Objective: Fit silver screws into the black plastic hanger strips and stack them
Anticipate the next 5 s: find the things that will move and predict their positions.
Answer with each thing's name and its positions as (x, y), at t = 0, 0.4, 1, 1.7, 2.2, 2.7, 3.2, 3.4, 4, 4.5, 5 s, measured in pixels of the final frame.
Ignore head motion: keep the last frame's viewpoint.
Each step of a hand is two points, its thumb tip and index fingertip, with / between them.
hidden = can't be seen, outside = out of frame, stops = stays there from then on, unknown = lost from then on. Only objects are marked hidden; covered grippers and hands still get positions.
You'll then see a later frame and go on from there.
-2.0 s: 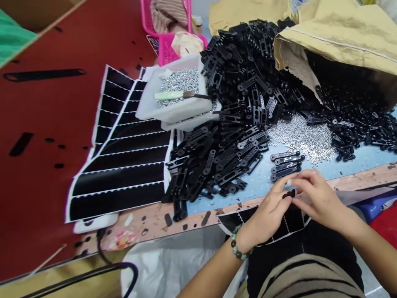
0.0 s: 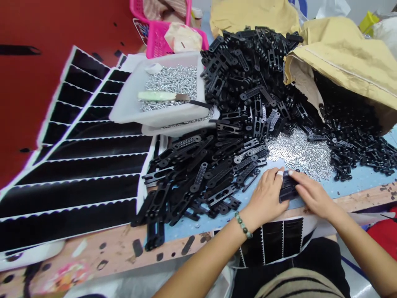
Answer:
bunch of black plastic hanger strips: (288, 186) (284, 186) (283, 187) (284, 187) (281, 188) (279, 182) (279, 179) (280, 179) (283, 182) (277, 179) (284, 180)
left hand: (285, 198)/(286, 172) (287, 196)/(291, 181) (288, 206)/(279, 174) (273, 178)/(277, 180) (279, 194)/(266, 163) (282, 216)/(284, 202) (282, 216)/(288, 197) (279, 215)/(287, 198) (278, 206)/(281, 184) (286, 207)/(290, 190) (302, 234)/(303, 219)
right hand: (296, 187)/(288, 173) (307, 183)/(298, 164) (284, 166)/(285, 173) (295, 195)/(288, 187) (300, 184)/(297, 183) (292, 185)/(293, 186) (293, 185)/(295, 185) (293, 186)/(296, 181) (298, 187)/(297, 187) (294, 177)/(293, 180) (321, 227)/(324, 228)

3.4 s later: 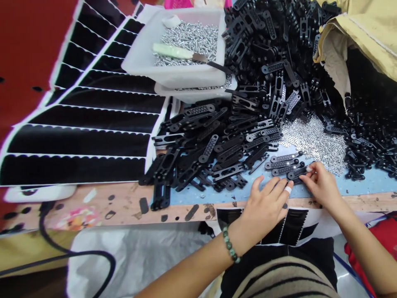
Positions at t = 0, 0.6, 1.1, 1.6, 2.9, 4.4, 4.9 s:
left hand: (283, 202)/(293, 187) (285, 193)/(292, 170) (291, 195)/(298, 179) (304, 224)/(307, 211) (304, 216)/(313, 195) (271, 191)/(281, 177) (258, 185)/(270, 168)
right hand: (300, 176)/(305, 172) (309, 178)/(307, 177) (303, 167)/(302, 170) (325, 221)/(328, 223) (313, 217)/(314, 207) (289, 168)/(292, 163) (286, 169)/(283, 168)

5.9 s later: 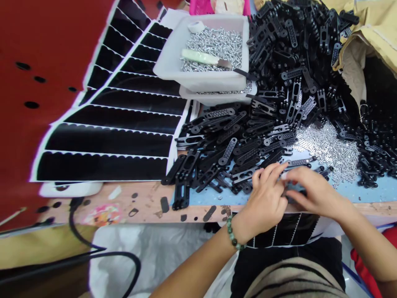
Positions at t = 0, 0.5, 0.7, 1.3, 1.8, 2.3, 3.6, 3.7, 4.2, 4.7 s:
bunch of black plastic hanger strips: (303, 174) (301, 177) (301, 177) (303, 173) (305, 170) (305, 170) (303, 174) (304, 174) (280, 199) hidden
small black adhesive pad: hidden hidden hidden hidden (347, 224) (334, 214) hidden hidden hidden hidden
left hand: (278, 195)/(292, 177) (288, 186)/(294, 169) (288, 186)/(295, 169) (290, 184)/(296, 168) (326, 224)/(333, 193) (328, 217)/(325, 222) (301, 185)/(303, 162) (302, 184)/(304, 163) (281, 234)/(269, 186) (231, 246)/(234, 216)
right hand: (291, 186)/(285, 179) (303, 161)/(300, 162) (300, 160)/(298, 163) (303, 160)/(306, 153) (352, 229)/(351, 231) (335, 217)/(334, 214) (306, 187)/(300, 168) (307, 183)/(300, 166) unknown

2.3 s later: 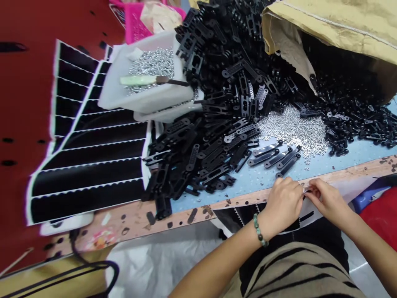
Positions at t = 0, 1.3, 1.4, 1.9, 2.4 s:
bunch of black plastic hanger strips: (275, 157) (274, 162) (274, 162) (233, 190) hidden
left hand: (301, 194)/(300, 200) (273, 172)/(269, 150) (272, 171)/(270, 150) (232, 220)/(212, 181) (195, 241)/(196, 216)
right hand: (307, 193)/(307, 190) (275, 172)/(266, 156) (275, 169)/(266, 154) unknown

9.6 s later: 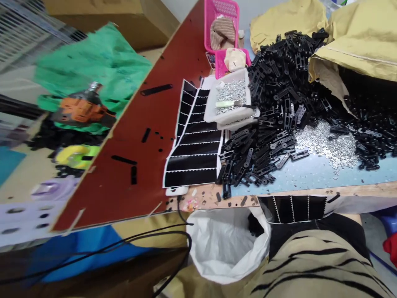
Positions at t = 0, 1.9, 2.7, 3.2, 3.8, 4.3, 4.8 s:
black plastic hanger strip: (300, 155) (300, 155) (313, 159) (313, 165) (307, 159) (314, 164) (316, 169)

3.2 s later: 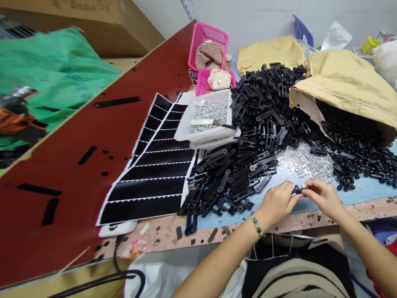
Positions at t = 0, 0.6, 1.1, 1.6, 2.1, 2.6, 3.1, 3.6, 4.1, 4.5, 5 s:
black plastic hanger strip: (295, 190) (289, 183) (296, 188) (298, 194) (298, 192) (292, 192) stops
black plastic hanger strip: hidden hidden hidden hidden hidden hidden (291, 165) (297, 168) (291, 169) (295, 176) (303, 183)
left hand: (301, 195)/(296, 196) (291, 185)/(290, 185) (297, 191)/(299, 189) (298, 197)/(301, 194) (298, 191)/(302, 190) (291, 191)/(296, 183) (297, 162)/(299, 161) (303, 166)/(298, 165) (297, 172)/(297, 171) (297, 180)/(293, 183) (301, 182)/(301, 182)
right hand: (302, 190)/(301, 190) (303, 195)/(304, 197) (303, 196)/(308, 195) (309, 199)/(304, 196) (308, 197)/(304, 194) (320, 155)/(319, 150) (319, 146)/(316, 142) (307, 149)/(306, 146) (300, 169)/(298, 166) (305, 183)/(303, 179) (307, 186)/(308, 181)

